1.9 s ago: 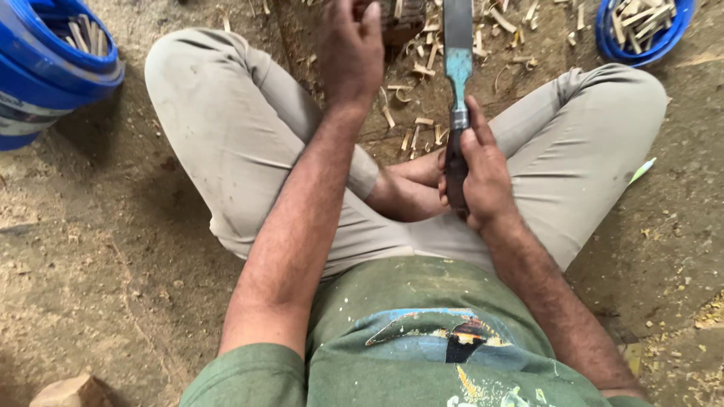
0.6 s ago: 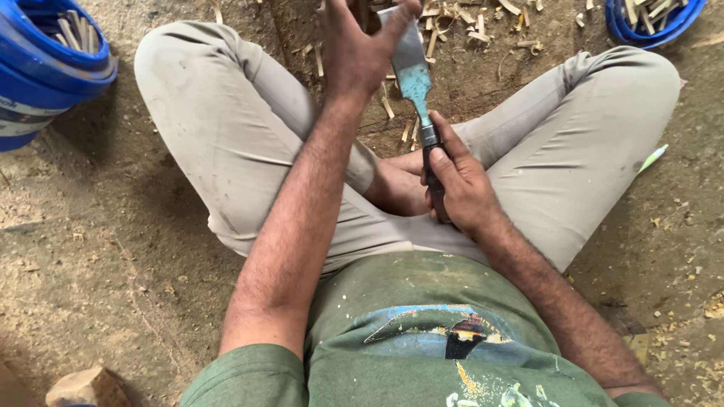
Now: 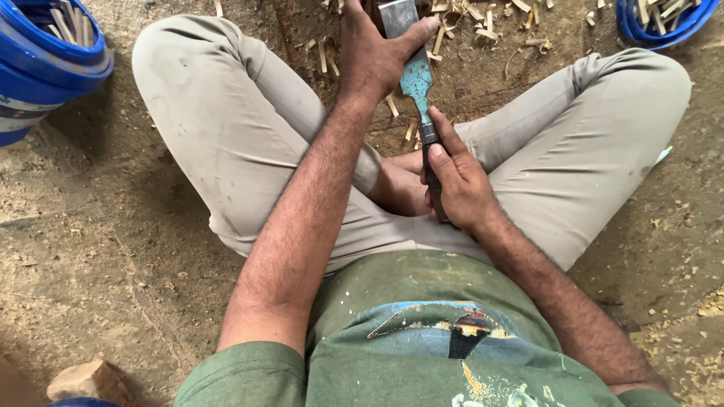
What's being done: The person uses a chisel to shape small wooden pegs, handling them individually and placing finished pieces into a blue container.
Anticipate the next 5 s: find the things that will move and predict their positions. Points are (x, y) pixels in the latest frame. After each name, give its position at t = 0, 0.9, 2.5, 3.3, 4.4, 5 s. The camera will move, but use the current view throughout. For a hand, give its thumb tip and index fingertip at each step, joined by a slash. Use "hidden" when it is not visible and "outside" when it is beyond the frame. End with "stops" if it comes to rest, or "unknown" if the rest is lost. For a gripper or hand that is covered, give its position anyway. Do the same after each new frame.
chisel with teal blade and dark handle: (422, 107) (415, 63) (425, 58) (471, 17) outside outside
left hand: (431, 28)/outside outside unknown
right hand: (433, 150)/(434, 111) (432, 88)/(432, 47) (437, 94)/(440, 53) (456, 46)/(488, 27) outside (613, 13)/(621, 2)

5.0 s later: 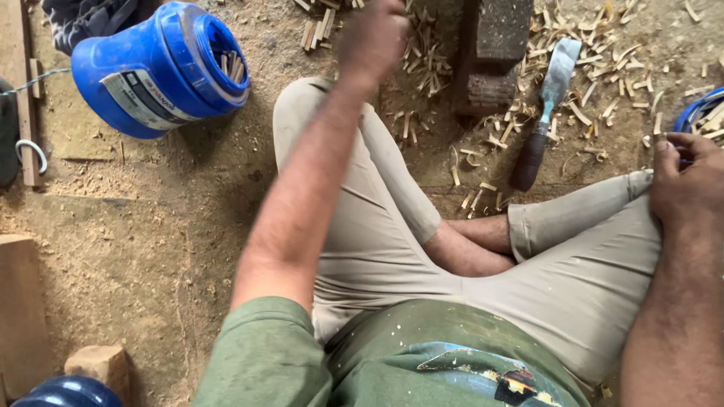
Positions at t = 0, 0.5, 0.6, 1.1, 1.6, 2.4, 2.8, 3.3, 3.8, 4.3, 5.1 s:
chisel with teal blade and dark handle: (546, 113) (546, 113) (546, 113) (546, 113) (546, 113) (541, 98) (565, 145) (546, 146) (526, 158) (494, 183) (486, 185)
small wooden peg: hidden hidden hidden hidden hidden (473, 133) (470, 126) (471, 119) (471, 111) (471, 103) (471, 103)
left hand: (392, 25)/(398, 22) (326, 2)/(324, 5) outside (326, 16)/(320, 14) (412, 46)/(413, 33) (467, 124)/(482, 118) (465, 119)/(474, 108) (466, 105)/(462, 93) (472, 75)/(458, 76) (464, 114)/(440, 101) (499, 124)/(443, 85)
right hand: (658, 146)/(665, 139) (667, 137)/(674, 149) (677, 145)/(680, 145) (658, 132)/(661, 128) (623, 138)/(628, 135) (507, 134)/(539, 125) (549, 191)/(551, 171) (511, 195)/(532, 181) (510, 204)/(511, 192) (492, 227)/(490, 215) (489, 231)/(497, 199)

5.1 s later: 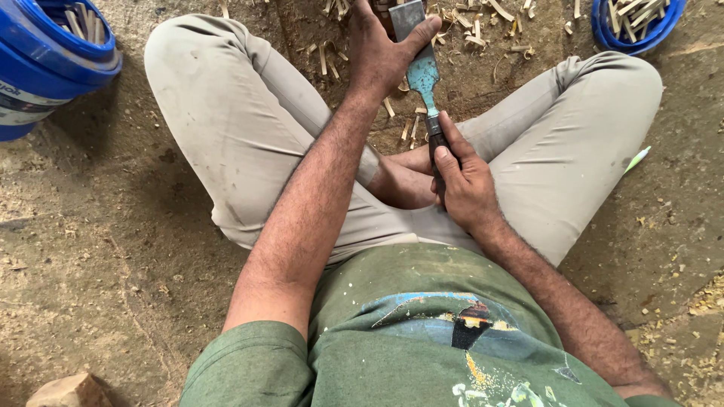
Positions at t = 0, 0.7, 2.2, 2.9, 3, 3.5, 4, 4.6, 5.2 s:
chisel with teal blade and dark handle: (429, 102) (428, 97) (452, 92) (436, 124) (434, 122) (426, 112) (418, 78) (469, 86) (465, 78)
left hand: (433, 28)/outside (439, 24)/outside outside (485, 99)/(480, 66) (484, 98)/(479, 64) (479, 86)/(464, 64) (468, 39)/(464, 14) (400, 4)/outside (399, 19)/(382, 14)
right hand: (439, 153)/(442, 117) (434, 146)/(440, 109) (454, 150)/(463, 113) (449, 163)/(452, 132) (446, 162)/(449, 131) (433, 153)/(439, 123) (423, 113)/(432, 79) (479, 120)/(484, 94) (472, 113)/(480, 90)

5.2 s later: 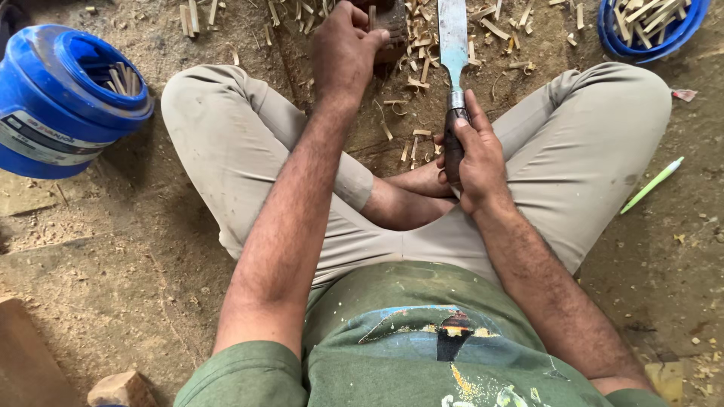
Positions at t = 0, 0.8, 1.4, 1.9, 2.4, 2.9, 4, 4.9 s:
chisel with teal blade and dark handle: (456, 84) (420, 140) (417, 136) (412, 114) (408, 95) (441, 112) (407, 91) (456, 88)
small wooden peg: (372, 18) (379, 38) stops
left hand: (383, 30)/(366, 27) (452, 98)/(445, 70) (453, 112)/(449, 84) (449, 92)/(443, 69) (441, 57)/(437, 49) (410, 100)/(417, 90) (436, 54)/(435, 35) (389, 29)/(387, 24)
right hand: (461, 120)/(473, 95) (435, 187)/(439, 150) (426, 179)/(432, 144) (416, 162)/(429, 127) (407, 135)/(423, 97) (447, 152)/(455, 116) (412, 124)/(418, 90) (471, 123)/(473, 96)

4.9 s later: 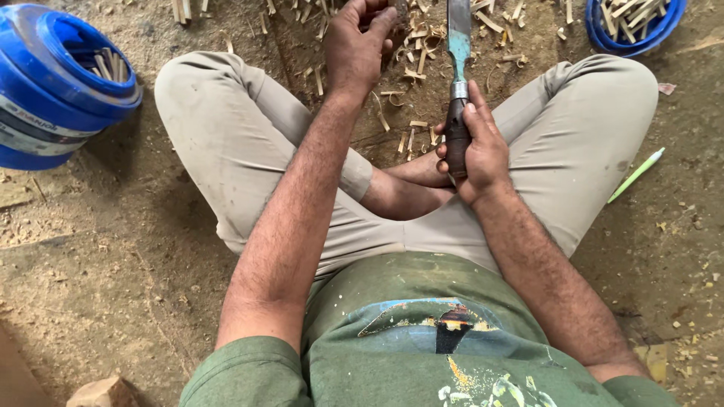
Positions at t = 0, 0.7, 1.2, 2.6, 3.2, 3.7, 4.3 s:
chisel with teal blade and dark handle: (458, 72) (456, 82) (410, 117) (439, 95) (442, 89) (427, 108) (401, 116)
left hand: (391, 12)/(389, 8) outside/(351, 1) (415, 45)/(346, 6) (353, 25)/(319, 12) (387, 7)/(372, 17) (394, 27)/(350, 20) (409, 44)/(345, 13)
right hand: (474, 106)/(475, 81) (467, 120)/(472, 89) (427, 159)/(428, 125) (459, 124)/(464, 94) (458, 124)/(462, 95) (441, 145)/(446, 111) (420, 152)/(420, 118)

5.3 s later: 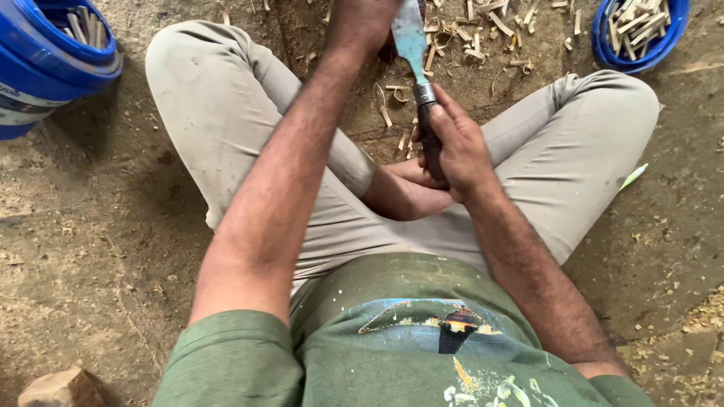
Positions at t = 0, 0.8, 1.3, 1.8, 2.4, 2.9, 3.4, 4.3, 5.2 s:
chisel with teal blade and dark handle: (420, 75) (477, 22) (485, 23) (485, 23) (485, 23) (485, 23) (485, 23) (485, 23) (506, 54)
small wooden peg: hidden hidden (441, 52) (457, 66) (449, 56) (455, 50) (449, 56) hidden outside
right hand: (439, 109)/(435, 81) (468, 55)/(498, 28) (474, 43)/(460, 44) (471, 45)/(457, 55) (458, 63)/(452, 56) (460, 60)/(458, 56) (457, 62)/(456, 53) (476, 45)/(483, 39) (492, 104)/(501, 67)

